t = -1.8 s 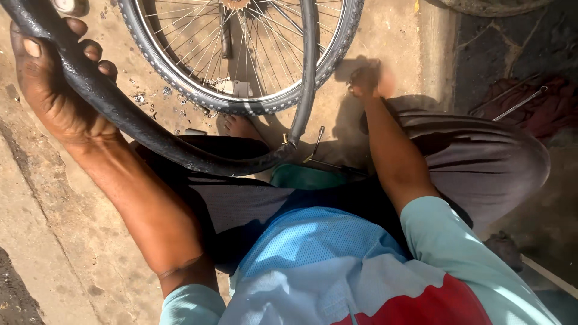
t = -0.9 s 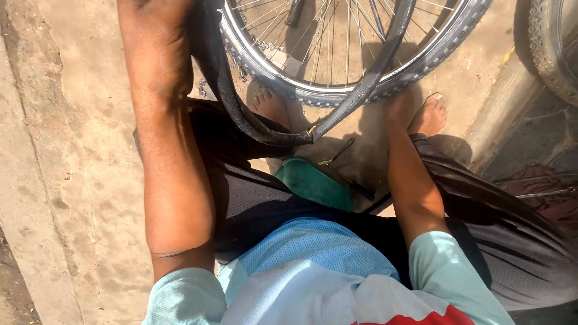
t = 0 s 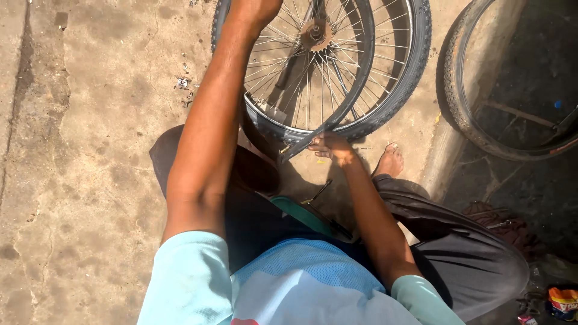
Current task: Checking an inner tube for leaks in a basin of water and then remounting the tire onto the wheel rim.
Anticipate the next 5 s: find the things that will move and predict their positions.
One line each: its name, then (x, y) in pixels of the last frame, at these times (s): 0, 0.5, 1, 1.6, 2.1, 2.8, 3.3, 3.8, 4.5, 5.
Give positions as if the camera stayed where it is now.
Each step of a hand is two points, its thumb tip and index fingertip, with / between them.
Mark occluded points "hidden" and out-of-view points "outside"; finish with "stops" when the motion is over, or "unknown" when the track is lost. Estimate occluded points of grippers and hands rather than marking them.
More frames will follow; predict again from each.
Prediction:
bicycle wheel with knobby black tire: (318, 50) (316, 36) (319, 37) (318, 57) (423, 75) (453, 135) (483, 171) (384, 110) (387, 120) (433, 151)
black rubber inner tube: (287, 122) (287, 119) (257, 110) (264, 93) (388, 90) (425, 128) hidden hidden (411, 143) (424, 168)
right hand: (320, 139)/(317, 136) (335, 122)/(334, 121) (331, 131)/(329, 131) (344, 130)/(345, 128) (448, 77)/(447, 71) (455, 101)/(455, 98) unknown

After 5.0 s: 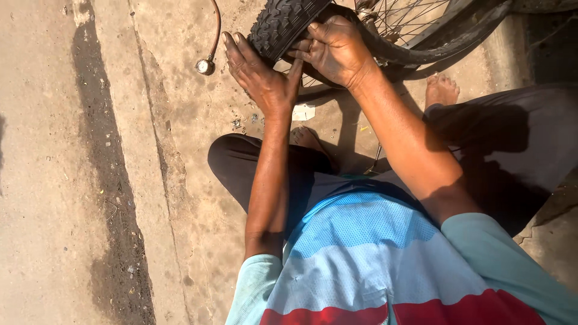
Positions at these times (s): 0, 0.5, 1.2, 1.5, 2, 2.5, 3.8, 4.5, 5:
bicycle wheel with knobby black tire: (361, 27) (351, 31) (313, 62) (317, 71) (311, 70) (309, 68) (325, 67) (293, 73) (309, 83)
black rubber inner tube: (406, 54) (390, 54) (366, 60) (366, 62) (372, 57) (371, 60) (393, 60) (413, 75) (413, 75)
left hand: (300, 56)/(232, 37) (250, 52)/(233, 14) (249, 109)/(218, 74) (255, 124)/(223, 85) (255, 118)/(223, 80) (252, 107)/(219, 87) (276, 106)/(232, 99) (258, 118)/(232, 105) (277, 110)/(243, 93)
right hand: (313, 22)/(303, 28) (324, 95)/(322, 95) (286, 123)/(283, 122) (277, 136)/(274, 135) (283, 113)/(277, 111) (291, 102)/(286, 104) (292, 121)/(290, 121) (298, 94)/(300, 90) (394, 121)/(396, 122)

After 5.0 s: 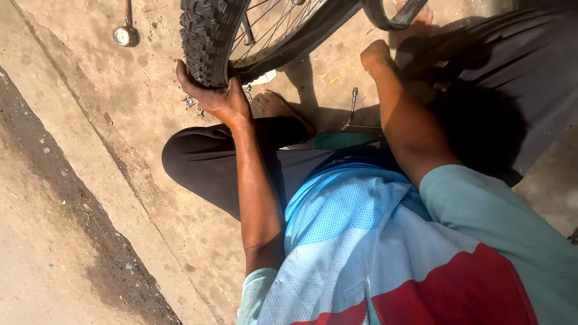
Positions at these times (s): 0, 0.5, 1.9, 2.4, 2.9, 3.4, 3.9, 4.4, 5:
bicycle wheel with knobby black tire: (262, 32) (255, 10) outside (240, 11) (229, 7) outside outside outside outside
left hand: (231, 75)/(182, 62) (213, 74)/(182, 69) (198, 66)/(187, 60) (204, 69)/(191, 68) (204, 71)/(180, 69) (215, 71)/(200, 65) (216, 66)/(199, 61) (218, 67)/(201, 53) (219, 48)/(196, 45)
right hand: (365, 54)/(367, 55) (251, 56)/(260, 55) (270, 88)/(242, 66) (259, 83)/(247, 78) (248, 53)/(250, 55) (235, 40)/(238, 16) (250, 39)/(243, 5) (328, 71)/(331, 67) (331, 56)/(335, 47)

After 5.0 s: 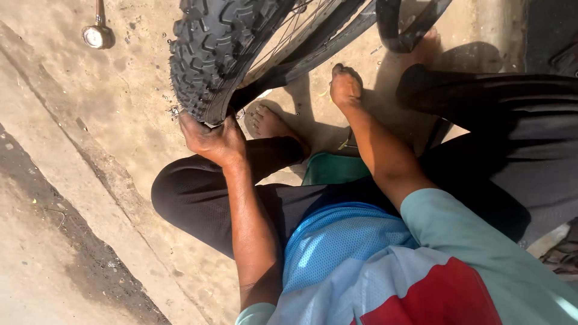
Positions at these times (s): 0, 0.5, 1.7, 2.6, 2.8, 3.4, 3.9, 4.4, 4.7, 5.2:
bicycle wheel with knobby black tire: (262, 45) (298, 30) outside (330, 6) outside (329, 13) (319, 41) (319, 29) (325, 18) (331, 14)
left hand: (226, 103)/(202, 104) (239, 110)/(203, 107) (231, 124)/(200, 119) (229, 130)/(207, 128) (230, 134)/(208, 131) (233, 134)/(208, 130) (232, 130)/(204, 126) (234, 131)/(204, 124) (232, 130)/(205, 124) (233, 124)/(206, 122)
right hand: (336, 79)/(341, 70) (339, 82)/(335, 82) (230, 86)/(226, 84) (237, 100)/(232, 90) (238, 105)/(232, 95) (239, 99)/(233, 93) (237, 102)/(231, 92) (239, 97)/(233, 87) (239, 96)/(233, 86) (237, 102)/(231, 91)

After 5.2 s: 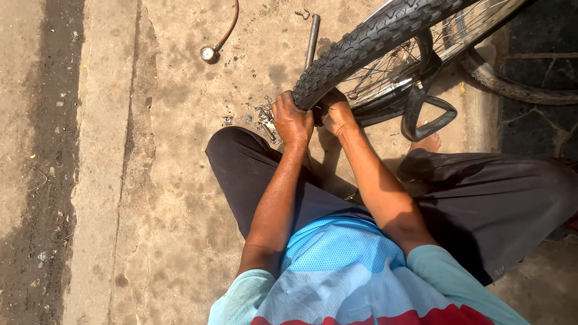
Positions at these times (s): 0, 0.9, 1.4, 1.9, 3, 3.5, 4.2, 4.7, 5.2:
bicycle wheel with knobby black tire: (402, 54) (400, 52) (399, 47) (396, 51) (381, 54) (372, 69) (370, 65) (365, 65) (381, 52)
left hand: (305, 106)/(291, 94) (303, 108)/(290, 96) (302, 111)/(289, 96) (301, 111)/(287, 96) (298, 108)/(279, 91) (295, 108)/(279, 89) (302, 104)/(282, 78) (302, 105)/(284, 73) (305, 103)/(287, 73)
right hand: (317, 92)/(314, 85) (327, 88)/(319, 86) (321, 89)/(314, 88) (320, 92)/(316, 90) (323, 94)/(319, 89) (331, 131)/(336, 116) (320, 126)/(317, 112) (342, 120)/(346, 111) (337, 123)/(334, 116)

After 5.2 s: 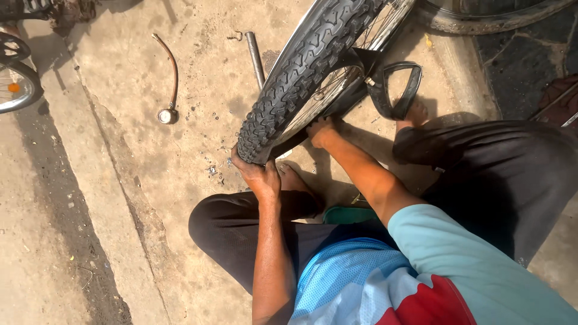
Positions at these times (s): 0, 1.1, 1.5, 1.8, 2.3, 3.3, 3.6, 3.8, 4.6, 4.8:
bicycle wheel with knobby black tire: (321, 77) (300, 83) (292, 94) (287, 95) (286, 95) (292, 76) (301, 61) (314, 74) (308, 73) (298, 74)
black rubber inner tube: (377, 81) (387, 111) (378, 106) (372, 105) (365, 109) (379, 91) (376, 92) (378, 91) (369, 107) (365, 100)
left hand: (267, 158)/(234, 142) (237, 121)/(190, 99) (235, 124)/(194, 100) (241, 122)/(200, 97) (248, 128)/(200, 102) (262, 131)/(216, 94) (250, 130)/(212, 98) (272, 122)/(214, 64) (262, 130)/(214, 100) (260, 127)/(209, 96)
right hand: (316, 138)/(311, 130) (392, 75)/(390, 74) (295, 148)/(293, 138) (297, 137)/(288, 132) (268, 147)/(266, 142) (289, 150)/(296, 141) (289, 158)/(286, 150) (253, 173)/(252, 165) (287, 166)/(288, 145) (286, 150)/(284, 141)

